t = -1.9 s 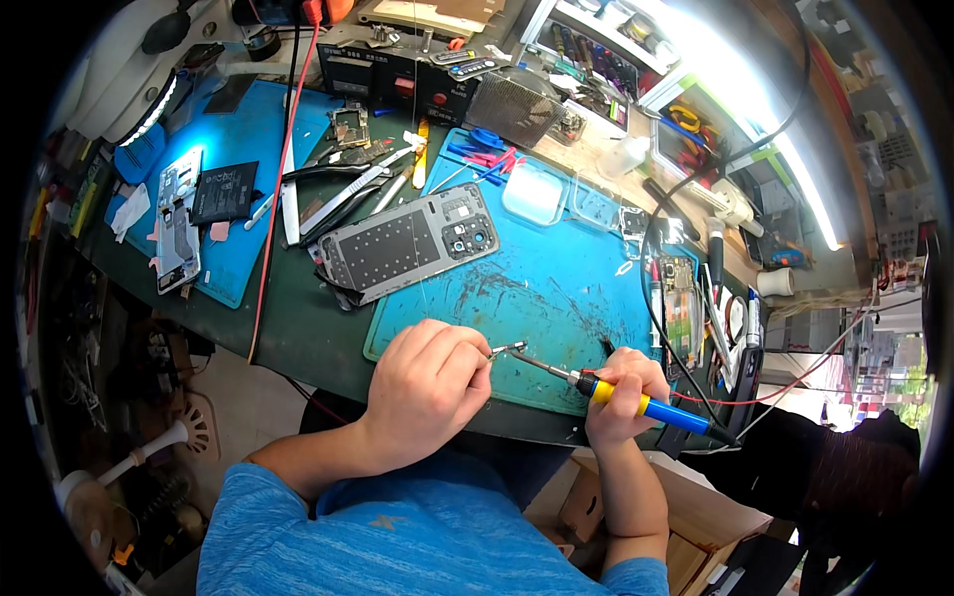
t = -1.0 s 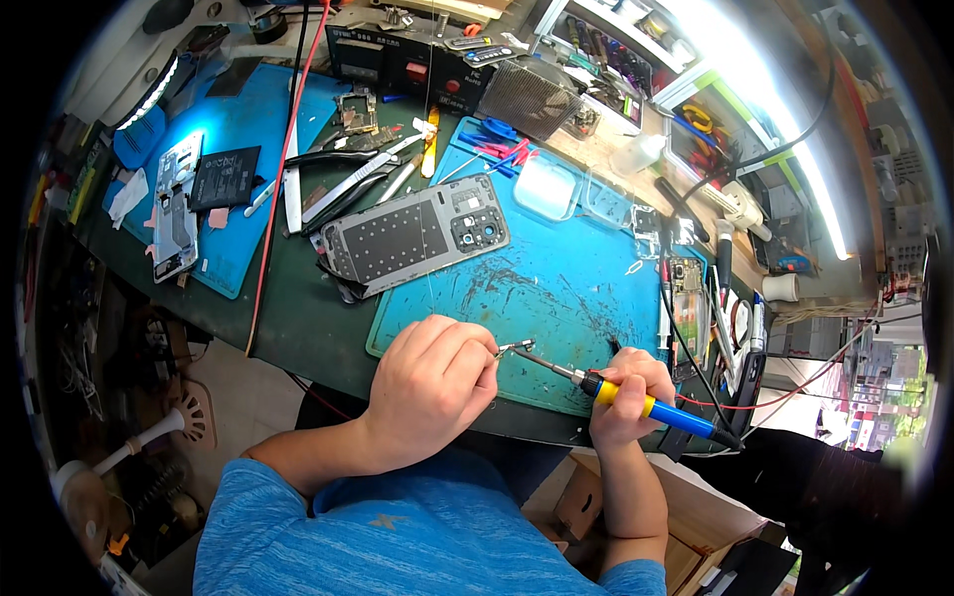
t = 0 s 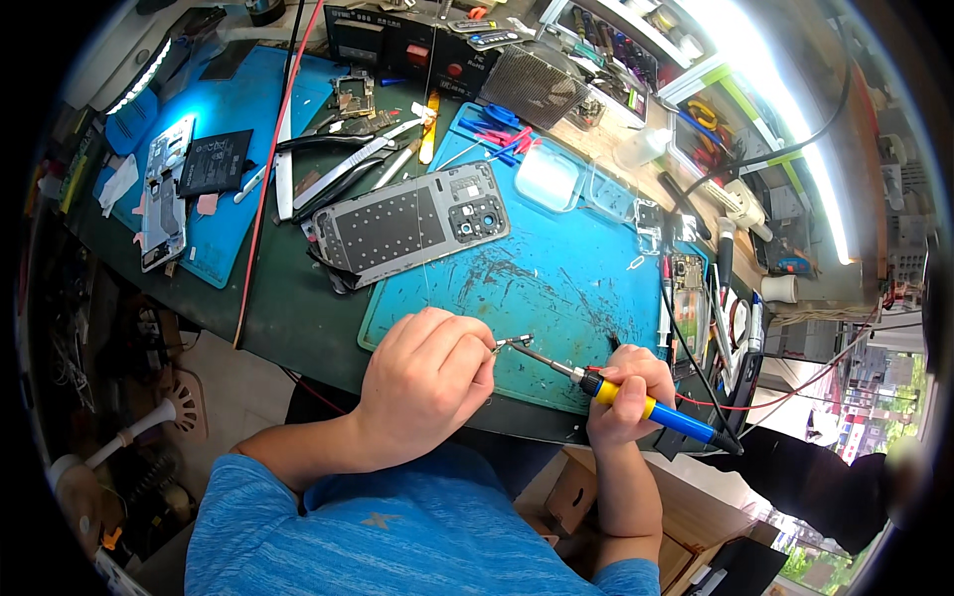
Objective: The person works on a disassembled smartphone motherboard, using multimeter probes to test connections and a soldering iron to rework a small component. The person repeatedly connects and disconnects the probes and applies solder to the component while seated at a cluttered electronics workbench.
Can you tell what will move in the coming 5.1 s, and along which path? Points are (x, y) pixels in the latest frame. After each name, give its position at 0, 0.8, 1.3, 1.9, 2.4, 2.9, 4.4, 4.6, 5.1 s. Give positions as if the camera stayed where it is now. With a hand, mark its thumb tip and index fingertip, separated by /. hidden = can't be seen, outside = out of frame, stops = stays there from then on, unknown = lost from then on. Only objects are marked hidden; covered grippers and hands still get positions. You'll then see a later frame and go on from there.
blue and yellow soldering iron: (620, 396) (622, 397) (623, 397) (623, 397) (622, 397) (623, 397) (631, 402) (633, 400) (626, 417)
right hand: (626, 379)/(613, 375) (629, 383)/(613, 376) (626, 383)/(614, 377) (629, 384)/(616, 377) (628, 384)/(617, 378) (628, 384)/(616, 378) (639, 389)/(627, 380) (644, 389)/(630, 376) (637, 408)/(625, 394)

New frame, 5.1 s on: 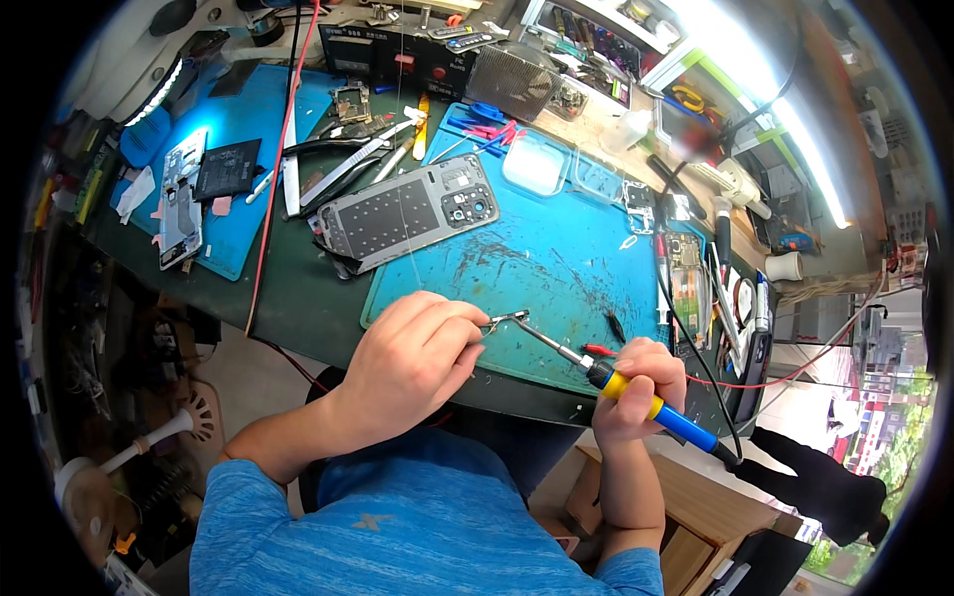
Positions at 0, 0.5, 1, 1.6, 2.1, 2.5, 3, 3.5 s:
blue and yellow soldering iron: (626, 392) (599, 394) (619, 399) (637, 382) (638, 376) (638, 377) (633, 375) (630, 378)
left hand: (469, 348)/(473, 339) (470, 345)/(468, 344) (470, 344)/(468, 344) (491, 327)/(499, 318) (489, 326)/(499, 317) (496, 324)/(503, 319) stops
right hand: (635, 381)/(625, 370) (593, 373)/(593, 372) (622, 380)/(612, 376) (647, 362)/(635, 364) (647, 357)/(634, 360) (646, 355)/(637, 360) (641, 357)/(629, 360) (636, 359)/(624, 365)

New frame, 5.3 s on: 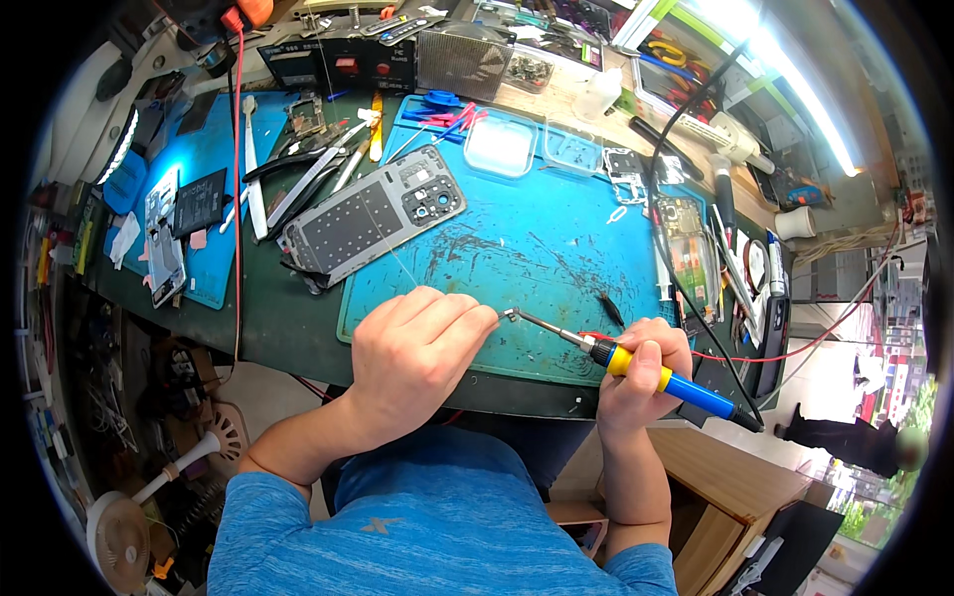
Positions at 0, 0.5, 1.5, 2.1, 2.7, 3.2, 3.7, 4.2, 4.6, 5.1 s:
blue and yellow soldering iron: (632, 368) (631, 373) (615, 383) hidden hidden hidden hidden hidden hidden hidden
left hand: (479, 325)/(485, 320) (476, 326)/(483, 318) (465, 330)/(475, 324) (434, 320)/(431, 315) (457, 328)/(465, 279) (473, 318)/(503, 279) (489, 322)/(511, 262) (502, 331)/(526, 274) (496, 319)/(507, 262) (494, 329)/(507, 274)
right hand: (637, 349)/(626, 350) (633, 353)/(623, 352) (615, 354)/(603, 358) unknown

